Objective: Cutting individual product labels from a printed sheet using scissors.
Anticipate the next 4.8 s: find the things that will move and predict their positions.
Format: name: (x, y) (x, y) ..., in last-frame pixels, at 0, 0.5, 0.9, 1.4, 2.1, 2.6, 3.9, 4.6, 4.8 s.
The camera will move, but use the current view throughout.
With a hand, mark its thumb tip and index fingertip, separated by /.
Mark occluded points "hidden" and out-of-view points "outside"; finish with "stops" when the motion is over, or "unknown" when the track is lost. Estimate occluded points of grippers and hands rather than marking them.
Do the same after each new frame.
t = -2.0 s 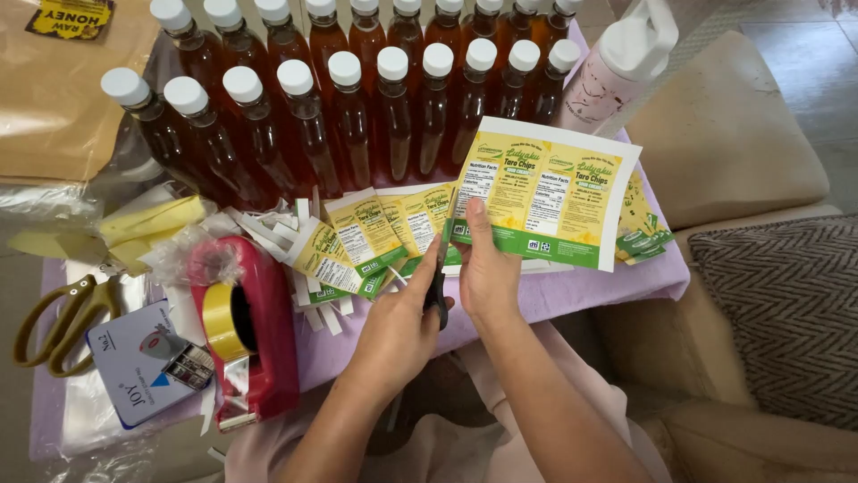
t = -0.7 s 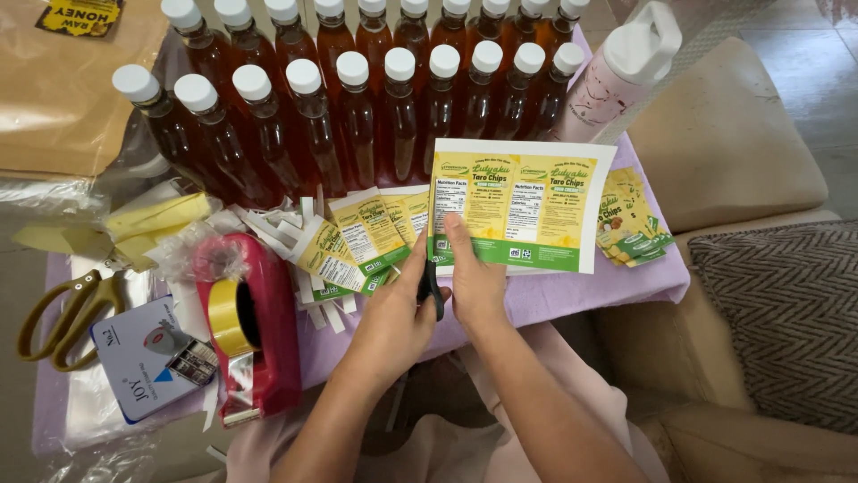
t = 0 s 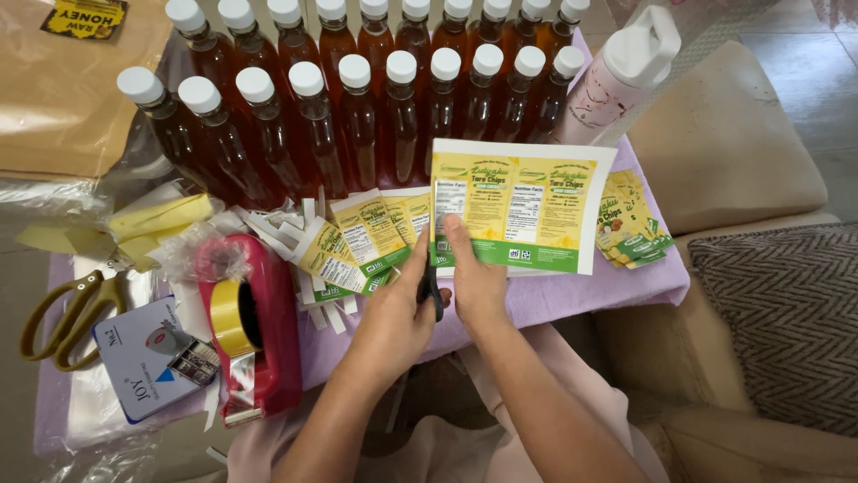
black-handled scissors: (430, 263) (417, 253) (417, 252) (402, 247) (380, 224) (429, 254) (444, 263) stops
yellow and green taro chips label sheet: (519, 207) (499, 213) (501, 213) (482, 217) (488, 209) (521, 156) (475, 184) (475, 180) (477, 177)
left hand: (436, 302)/(422, 233) (427, 296)/(404, 221) (428, 293)/(406, 222) (423, 284)/(392, 215) (412, 254)/(373, 215) (455, 288)/(421, 238) (452, 297)/(434, 247) (442, 302)/(435, 252) (440, 302)/(435, 255)
right hand: (449, 220)/(488, 204) (418, 244)/(452, 215) (424, 229)/(448, 213) (412, 241)/(421, 255) (434, 244)/(464, 228) (515, 190)/(511, 201) (467, 204)/(495, 184) stops

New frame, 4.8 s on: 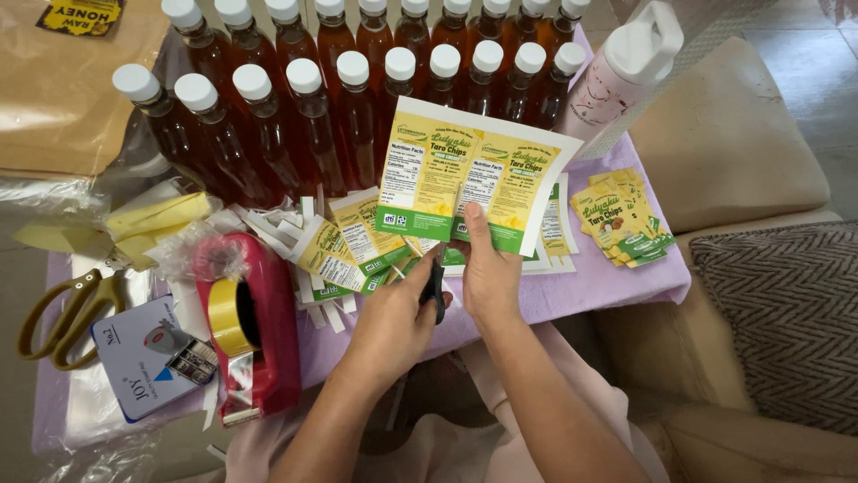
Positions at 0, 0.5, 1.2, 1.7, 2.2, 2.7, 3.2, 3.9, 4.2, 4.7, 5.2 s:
black-handled scissors: (437, 260) (425, 266) (424, 268) (421, 261) (419, 262) (402, 242) (434, 260) stops
yellow and green taro chips label sheet: (475, 176) (447, 194) (447, 192) (424, 211) (423, 211) (434, 220) (500, 186) stops
left hand: (437, 303)/(432, 255) (423, 297)/(419, 265) (421, 295)/(423, 268) (418, 292)/(409, 291) (416, 282)/(413, 277) (411, 277)/(412, 263) (443, 309)/(426, 243) (448, 305)/(433, 239) (447, 307)/(434, 238) (437, 307)/(429, 239) (435, 308)/(432, 240)
right hand: (469, 201)/(493, 181) (444, 220)/(476, 197) (447, 221)/(479, 197) (433, 230)/(449, 208) (424, 231)/(437, 208) (412, 242)/(413, 251) (457, 203)/(470, 196) (459, 204)/(478, 188) (460, 204)/(481, 186) stops

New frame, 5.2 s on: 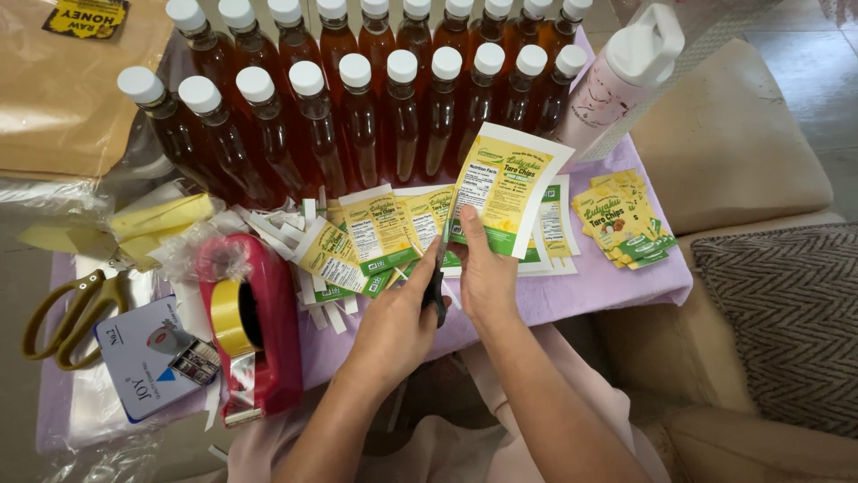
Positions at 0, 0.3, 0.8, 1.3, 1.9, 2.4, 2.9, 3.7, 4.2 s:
black-handled scissors: (437, 266) (434, 265) (423, 261) (414, 255) (404, 251) (393, 245) (394, 239) (303, 212) (423, 257)
yellow and green taro chips label sheet: (505, 189) (499, 191) (478, 204) (463, 208) (451, 213) (436, 220) (432, 217) (413, 209) (500, 193)
left hand: (436, 310)/(434, 242) (437, 308)/(432, 242) (429, 300)/(416, 237) (425, 295)/(406, 229) (416, 298)/(396, 226) (409, 292)/(385, 223) (413, 277)/(389, 226) (351, 238)/(320, 203) (429, 305)/(418, 247)
right hand: (458, 205)/(487, 185) (454, 202)/(478, 185) (433, 223)/(471, 199) (424, 238)/(453, 213) (412, 246)/(433, 219) (406, 243)/(408, 252) (395, 255)/(405, 247) (433, 239)/(445, 238) (449, 219)/(450, 217)

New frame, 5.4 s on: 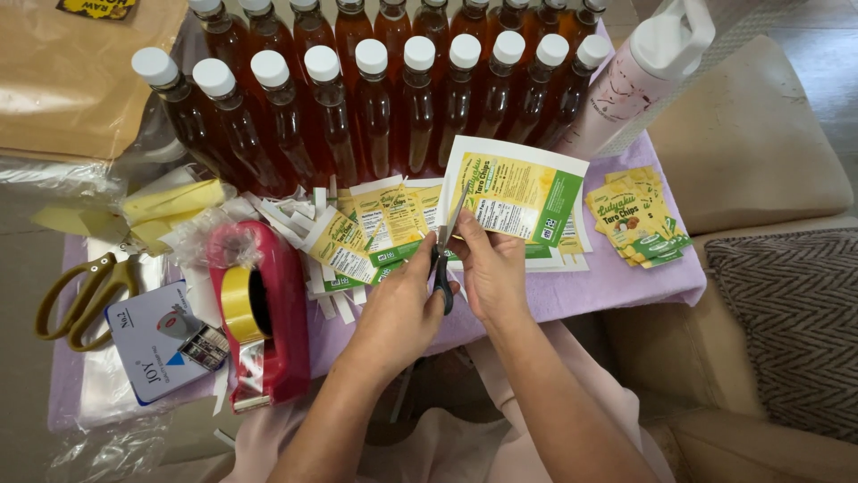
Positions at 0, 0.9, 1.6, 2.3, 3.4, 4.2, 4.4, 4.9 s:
yellow and green taro chips label sheet: (512, 192) (512, 191) (486, 205) (483, 206) (488, 193) (511, 189) stops
left hand: (435, 295)/(426, 238) (433, 296)/(431, 244) (430, 285)/(418, 241) (425, 285)/(420, 250) (457, 266)/(437, 252) (438, 303)/(423, 248) stops
right hand: (457, 204)/(464, 191) (454, 200)/(462, 187) (433, 235)/(441, 218) (428, 228)/(435, 217) (455, 187)/(466, 193) (494, 196)/(507, 182) (488, 189)/(502, 166) (487, 191)/(500, 169)

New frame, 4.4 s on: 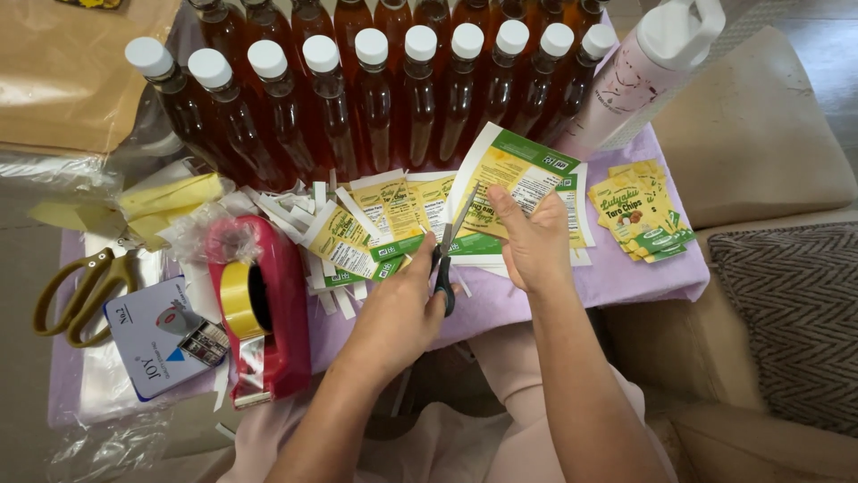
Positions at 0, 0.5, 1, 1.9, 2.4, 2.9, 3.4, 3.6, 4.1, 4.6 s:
black-handled scissors: (444, 251) (445, 251) (442, 253) (441, 254) (440, 253) (440, 253) (439, 255) (438, 256) (429, 262) (427, 263)
yellow and green taro chips label sheet: (512, 186) (511, 189) (509, 188) (511, 189) (511, 189) (511, 185) (511, 185) (510, 185) (484, 205) (485, 204)
right hand: (490, 185)/(504, 161) (489, 186)/(503, 164) (491, 190)/(502, 171) (492, 187)/(503, 164) (504, 196)/(509, 183) (501, 176)/(500, 164) (502, 176)/(500, 165) (501, 179)/(498, 167) (471, 193)/(469, 183) (471, 192)/(469, 181)

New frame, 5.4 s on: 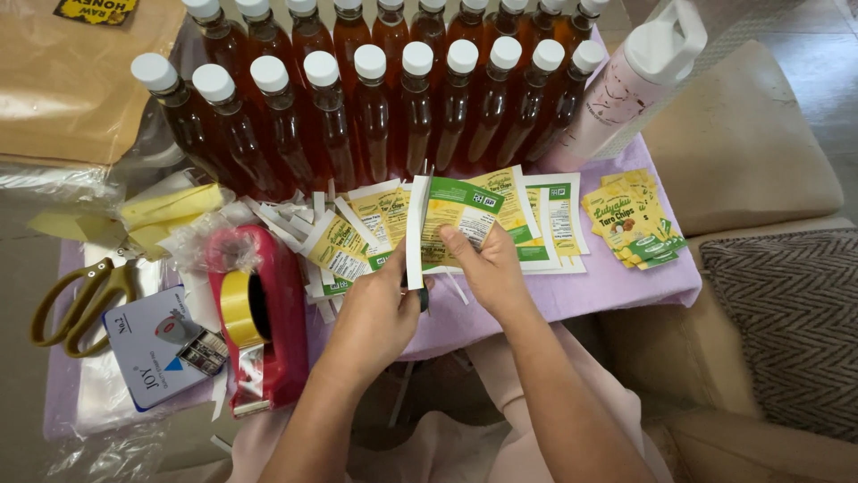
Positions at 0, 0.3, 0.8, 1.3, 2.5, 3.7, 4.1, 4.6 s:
black-handled scissors: (416, 263) (413, 263) (404, 259) (408, 246) (362, 232) (274, 204) (280, 202) (288, 198)
yellow and green taro chips label sheet: (459, 225) (458, 224) (465, 215) (512, 188) (616, 213) stops
white paper strip: (416, 232) (417, 232) (388, 219) (390, 224) (344, 198) hidden hidden hidden
left hand: (411, 297)/(400, 242) (410, 298)/(401, 243) (430, 268)/(414, 248) (423, 249)/(430, 262) (396, 253)/(374, 237) (319, 231)/(284, 197) (323, 230)/(289, 195) (331, 232)/(292, 198)
right hand: (441, 226)/(441, 213) (440, 224)/(437, 213) (450, 212)/(446, 211) (520, 192)/(501, 192) (463, 204)/(461, 193) (403, 243)/(417, 187) (366, 273)/(401, 202) (432, 215)/(428, 183)

